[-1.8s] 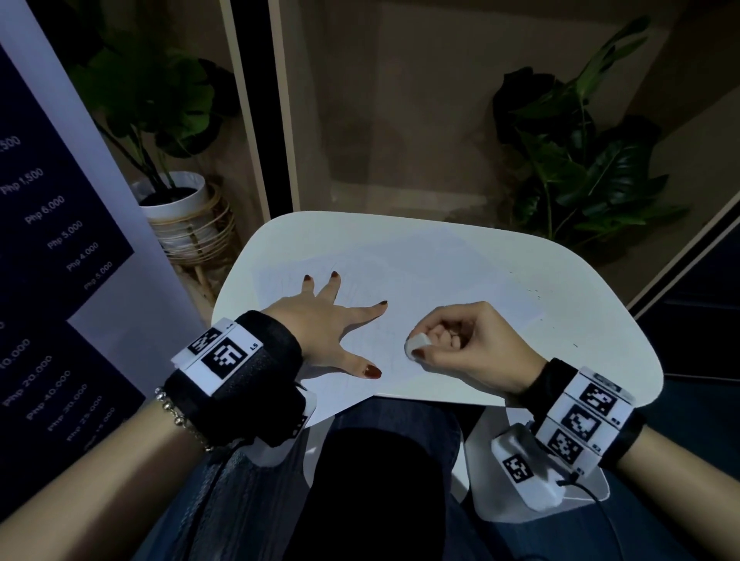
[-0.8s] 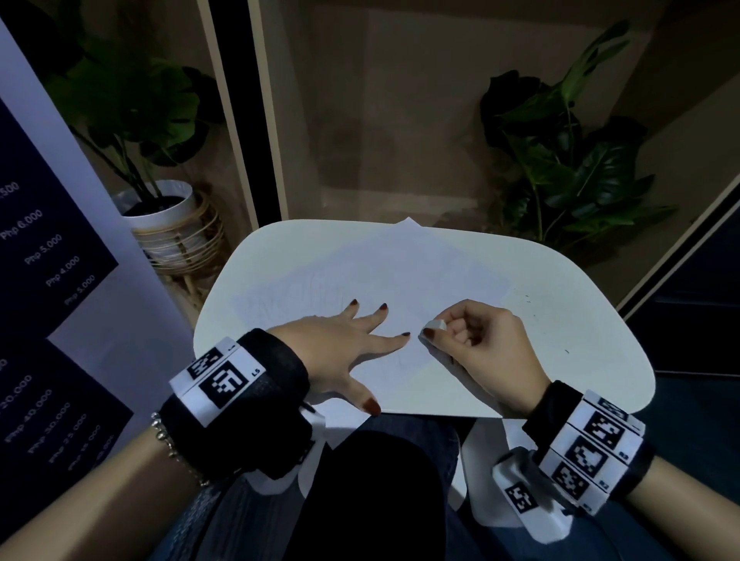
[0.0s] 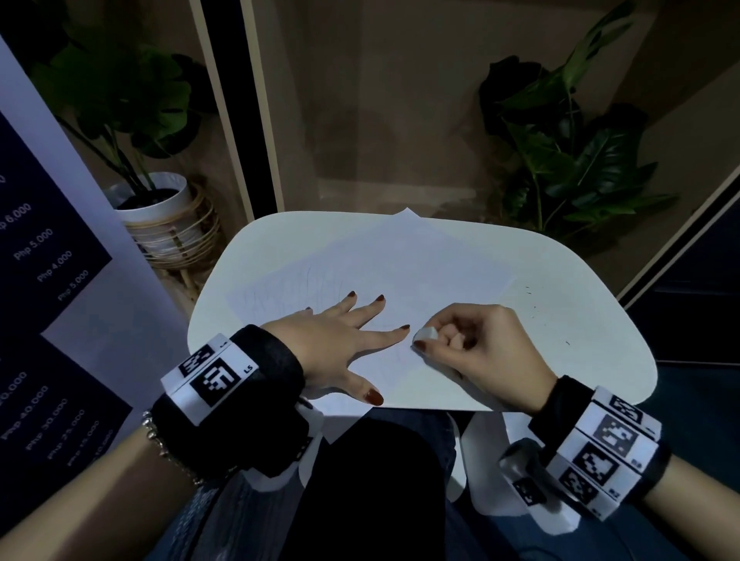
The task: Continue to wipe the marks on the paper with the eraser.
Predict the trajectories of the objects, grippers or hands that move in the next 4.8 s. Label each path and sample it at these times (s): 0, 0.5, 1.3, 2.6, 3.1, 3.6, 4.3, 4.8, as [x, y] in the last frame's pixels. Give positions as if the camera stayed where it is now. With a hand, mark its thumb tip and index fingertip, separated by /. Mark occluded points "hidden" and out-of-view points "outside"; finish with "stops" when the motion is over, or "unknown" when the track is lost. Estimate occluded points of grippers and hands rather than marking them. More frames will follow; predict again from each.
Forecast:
small white eraser: [424, 338] [397, 372] [388, 379] [401, 337] [424, 304] [391, 344] [400, 348] [389, 306]
left hand: [378, 399]/[410, 326] [380, 399]/[412, 326] [377, 402]/[410, 329] [376, 404]/[387, 313] [383, 388]/[391, 310] [387, 377]/[382, 297] stops
right hand: [419, 345]/[427, 345] [396, 377]/[400, 376] [388, 386]/[388, 384] [397, 340]/[398, 337] [420, 311]/[426, 303] [389, 350]/[399, 339] [406, 353]/[404, 343] [385, 312]/[394, 301]

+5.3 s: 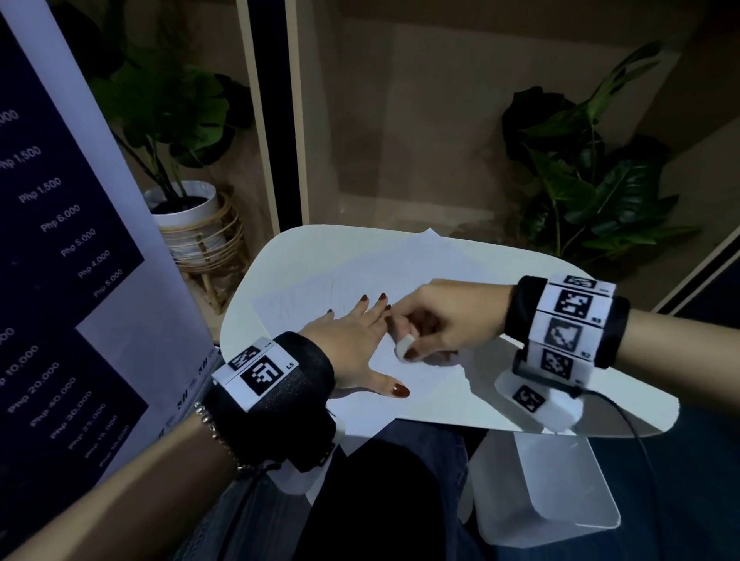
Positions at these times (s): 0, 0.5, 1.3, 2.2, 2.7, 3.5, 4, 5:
small white eraser: [405, 347] [401, 321] [392, 351] [397, 358] [413, 366] [399, 342] [414, 330] [432, 338]
left hand: [405, 394]/[398, 307] [404, 393]/[385, 301] [405, 394]/[391, 309] [402, 405]/[383, 304] [402, 409]/[380, 301] [401, 409]/[382, 302] [401, 409]/[379, 301] [418, 390]/[378, 300]
right hand: [403, 354]/[414, 340] [400, 330]/[410, 317] [392, 358]/[402, 344] [394, 366]/[404, 353] [414, 375]/[424, 358] [399, 347]/[406, 334] [412, 338]/[423, 324] [425, 342]/[444, 332]

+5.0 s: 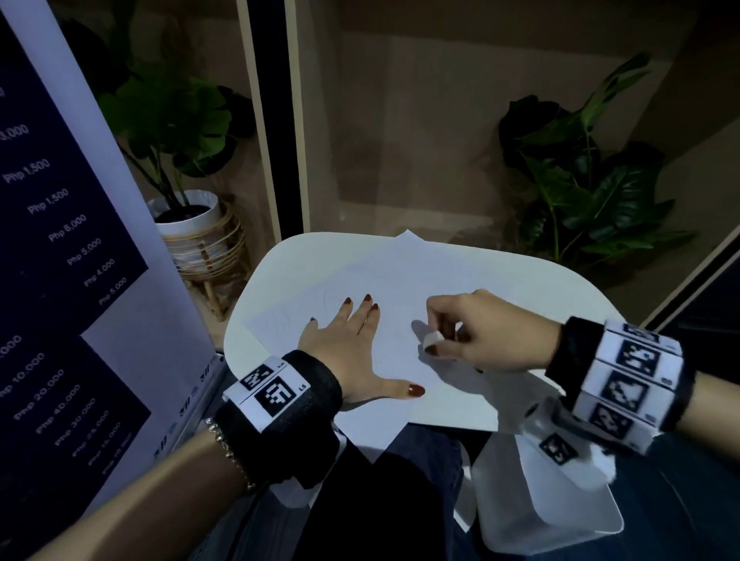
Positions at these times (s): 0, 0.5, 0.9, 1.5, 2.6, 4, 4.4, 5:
small white eraser: [431, 342] [473, 347] [468, 356] [451, 357] [453, 365] [440, 385] [448, 381] [454, 379]
white sheet of paper: [379, 327] [398, 328] stops
left hand: [418, 393]/[378, 305] [414, 392]/[411, 322] [432, 394]/[429, 332] [448, 406]/[430, 333] [453, 412]/[431, 331] [454, 420]/[431, 331] stops
right hand: [425, 346]/[443, 336] [468, 345]/[484, 347] [465, 357]/[471, 360] [450, 359]/[448, 359] [451, 366]/[447, 365] [442, 383]/[434, 380] [448, 378]/[442, 377] [453, 381]/[446, 375]

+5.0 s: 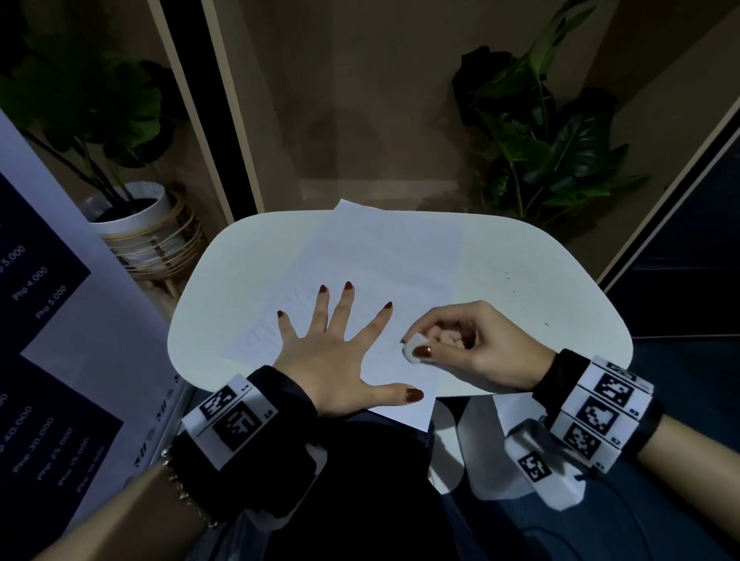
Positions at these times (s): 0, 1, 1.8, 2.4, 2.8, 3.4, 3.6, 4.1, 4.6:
small white eraser: [415, 348] [435, 375] [423, 331] [413, 351] [417, 368] [412, 335] [412, 331] [413, 355] [418, 354]
left hand: [417, 391]/[390, 304] [419, 393]/[391, 305] [418, 392]/[391, 303] [419, 393]/[390, 304] [419, 396]/[391, 304] [409, 381]/[395, 303] [388, 351]/[405, 308] stops
right hand: [415, 351]/[408, 345] [430, 369]/[418, 370] [420, 329]/[417, 334] [412, 348]/[407, 350] [414, 358]/[405, 363] [411, 333]/[409, 333] [411, 328]/[407, 329] [412, 348]/[405, 349] [416, 351]/[408, 352]

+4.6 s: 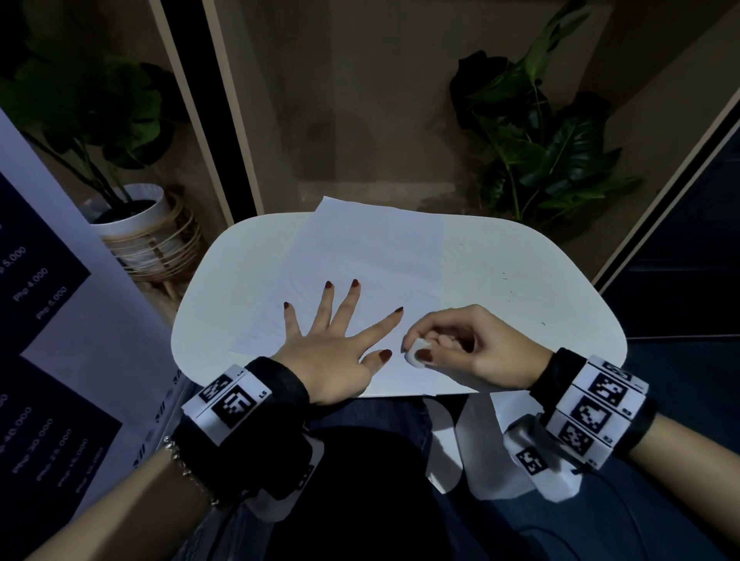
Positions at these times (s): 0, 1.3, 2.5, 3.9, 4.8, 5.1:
small white eraser: [417, 353] [433, 366] [431, 340] [420, 370] [423, 377] [430, 302]
right hand: [415, 350]/[408, 351] [430, 362]/[419, 364] [432, 336]/[426, 340] [413, 366]/[405, 369] [421, 367]/[413, 376] [439, 299]/[425, 301]

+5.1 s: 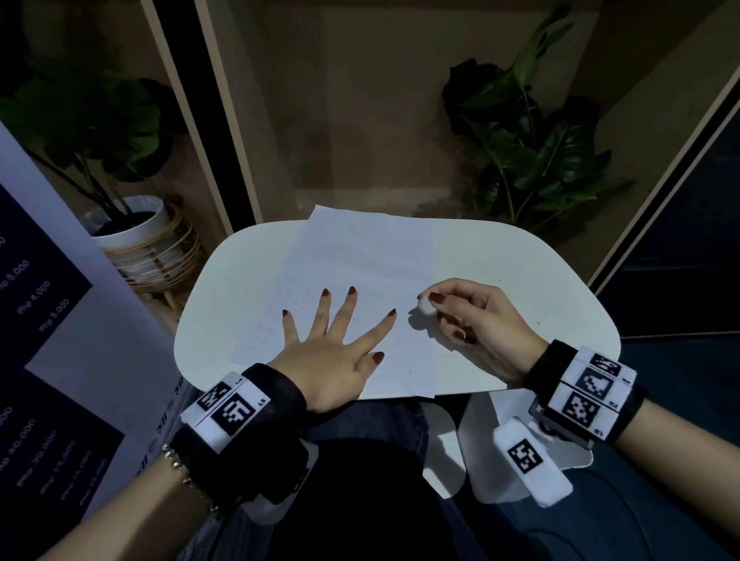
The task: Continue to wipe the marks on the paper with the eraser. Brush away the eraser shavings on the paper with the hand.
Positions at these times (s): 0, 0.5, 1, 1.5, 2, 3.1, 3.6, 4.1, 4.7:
small white eraser: [427, 304] [430, 298] [431, 308] [410, 343] [434, 293] [389, 309] [394, 266] [413, 278] [388, 295]
white sheet of paper: [348, 303] [348, 303] [348, 303] [348, 303] [348, 303] [364, 316] stops
left hand: [377, 352]/[394, 312] [378, 356]/[351, 301] [369, 349]/[353, 299] [366, 349]/[353, 300] [365, 351]/[355, 303] [381, 386]/[343, 382] [383, 385]/[340, 392] [372, 377]/[325, 398] [352, 351]/[338, 353]
right hand: [435, 301]/[422, 303] [430, 294]/[428, 302] [428, 310]/[422, 313] [413, 343]/[414, 342] [433, 303]/[436, 302] [389, 299]/[390, 309] [396, 266]/[384, 263] [411, 270]/[413, 277] [387, 286]/[380, 288]

